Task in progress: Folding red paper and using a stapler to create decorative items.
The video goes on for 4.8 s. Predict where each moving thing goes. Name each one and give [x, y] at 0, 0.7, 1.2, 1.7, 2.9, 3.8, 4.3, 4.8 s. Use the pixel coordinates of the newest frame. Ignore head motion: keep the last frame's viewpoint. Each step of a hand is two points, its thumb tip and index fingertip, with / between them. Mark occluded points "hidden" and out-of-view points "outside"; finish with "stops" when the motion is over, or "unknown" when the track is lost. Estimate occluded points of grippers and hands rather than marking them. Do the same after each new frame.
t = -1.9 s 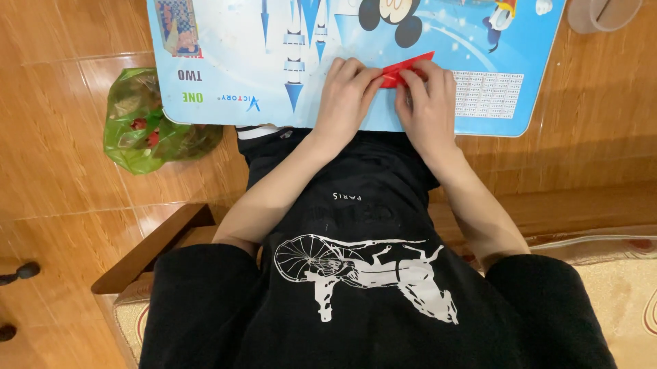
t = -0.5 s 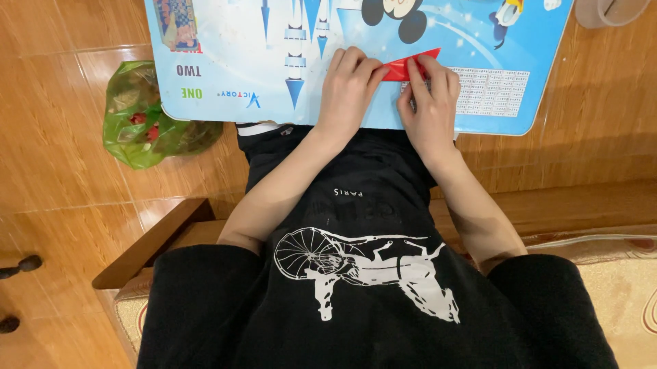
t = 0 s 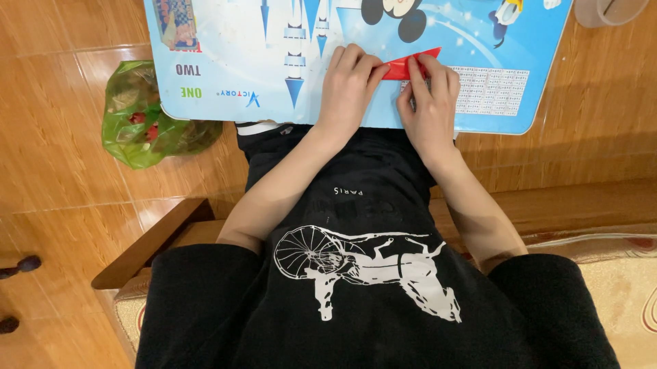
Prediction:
left hand: [384, 69]/[378, 64] [383, 67]/[376, 64] [376, 67]/[367, 67] [364, 74]/[351, 73] [338, 72]/[340, 53] [392, 111]/[384, 72] [388, 110]/[382, 73] [347, 122]/[342, 88]
right hand: [409, 87]/[411, 59] [408, 92]/[410, 60] [398, 100]/[396, 59] [394, 105]/[392, 63] [395, 106]/[393, 64] [410, 103]/[415, 74] [398, 106]/[404, 70] [387, 119]/[401, 80]

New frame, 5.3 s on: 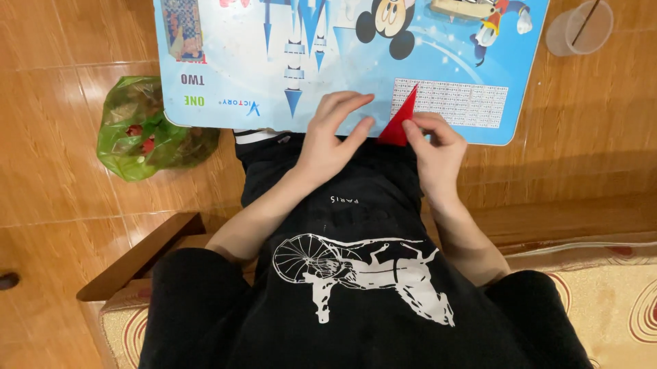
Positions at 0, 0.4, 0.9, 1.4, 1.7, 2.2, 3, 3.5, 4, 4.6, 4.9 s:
folded red paper cone: [398, 123] [393, 130] [394, 137] [402, 113] [373, 121] [384, 124] [398, 105] [383, 123] [357, 101] [332, 56] [326, 58]
left hand: [365, 121]/[368, 96] [401, 101]/[406, 87] [405, 120]/[418, 105] [402, 113]/[412, 99] [386, 106]/[393, 92] [391, 108]/[399, 93] [391, 105]/[393, 86] [396, 109]/[398, 99] [343, 49]/[346, 49] [304, 5]/outside [296, 33]/[303, 2]
right hand: [404, 128]/[407, 122] [420, 113]/[420, 105] [438, 102]/[437, 94] [434, 95]/[436, 90] [476, 67]/[475, 64] [418, 90]/[427, 89] [405, 101]/[414, 103] [394, 111]/[402, 113] [381, 126]/[388, 124] [481, 360]/outside [480, 361]/outside

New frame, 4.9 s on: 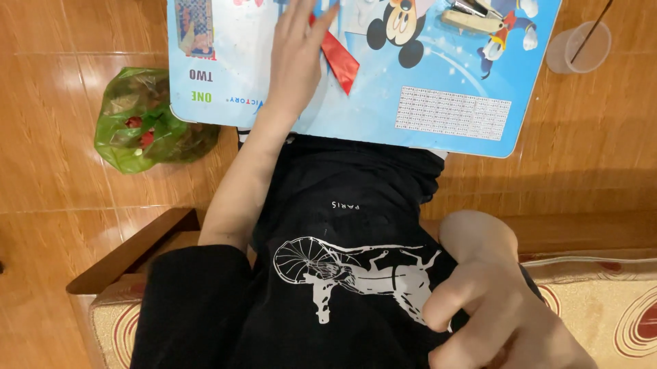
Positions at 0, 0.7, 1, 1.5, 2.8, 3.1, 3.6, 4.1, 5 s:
folded red paper cone: [338, 57] [349, 49] [356, 33] [367, 43] [376, 78] [381, 79] [384, 82] [388, 85] [400, 72]
left hand: [310, 31]/[319, 1] [326, 67]/[335, 39] [342, 57]/[344, 41] [365, 62]/[357, 27] [370, 55]/[375, 35] [376, 62]/[380, 32] [377, 74]/[379, 76] [376, 79]/[380, 78] [390, 119]/[393, 101]
right hand: [491, 366]/outside [457, 140]/[455, 145] [373, 76]/[372, 48] [373, 57]/[375, 46] [385, 58]/[390, 54] [384, 71]/[389, 68] [391, 88]/[390, 83] [398, 89]/[401, 80] [402, 90]/[408, 78]

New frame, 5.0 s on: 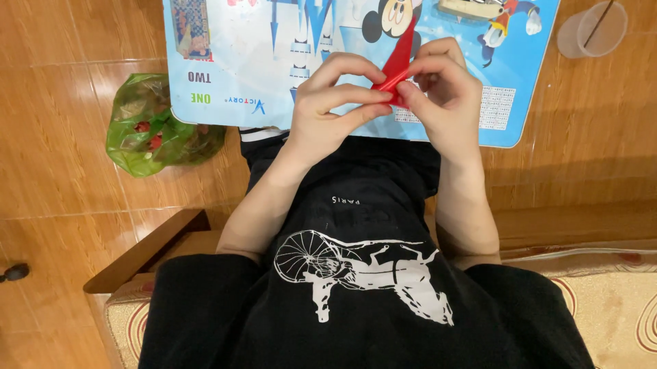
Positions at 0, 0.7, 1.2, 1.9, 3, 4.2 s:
folded red paper cone: [397, 68] [427, 65] [437, 70] [439, 74] [415, 74] [388, 71]
cream and metal stapler: [470, 6] [470, 6] [470, 6] [470, 6] [470, 6] [463, 24]
left hand: [388, 115]/[389, 97] [392, 103]/[391, 87] [391, 97]/[391, 78] [393, 100]/[391, 81] [367, 77]/[384, 75] [357, 73]/[369, 75]
right hand: [401, 86]/[406, 73] [406, 91]/[404, 79] [407, 89]/[407, 79] [410, 86]/[402, 86] [423, 70]/[423, 58] [454, 37]/outside

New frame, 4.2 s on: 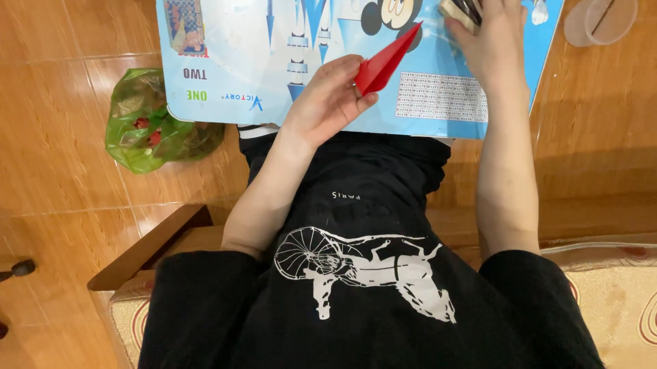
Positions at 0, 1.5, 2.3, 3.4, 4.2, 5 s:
folded red paper cone: [384, 64] [387, 47] [398, 66] [379, 43] [421, 51] [432, 66]
cream and metal stapler: [462, 12] [459, 14] [459, 14] [458, 21] [412, 83] [417, 91]
left hand: [352, 66]/[365, 67] [353, 55]/[371, 55] [363, 66]/[381, 67] [341, 49]/[350, 43] [372, 55]/[374, 45] [391, 102]/[389, 63]
right hand: [453, 26]/outside [424, 49]/[425, 18] [413, 52]/[415, 48] [441, 38]/outside [404, 101]/[410, 60] [405, 106]/[414, 68]

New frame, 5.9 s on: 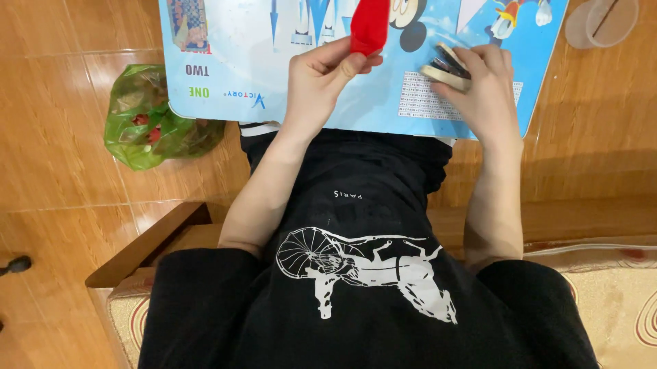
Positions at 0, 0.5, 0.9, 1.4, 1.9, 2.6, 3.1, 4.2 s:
folded red paper cone: [371, 23] [419, 50] [412, 65] [307, 15] hidden hidden hidden hidden
white-backed paper triangle: [469, 11] [469, 11] [469, 11] [469, 11] [469, 11] outside [439, 16] outside
loose red paper piece: hidden hidden hidden outside outside outside [351, 12] outside
left hand: [360, 57]/[369, 32] [393, 85]/[403, 65] [401, 103]/[403, 71] [319, 61]/[304, 27] outside [384, 33]/[384, 7] [343, 40]/outside outside
right hand: [436, 90]/[458, 49] [432, 37]/[435, 45] [423, 48]/[426, 50] [441, 26]/[421, 34] [394, 71]/[391, 57] outside outside outside

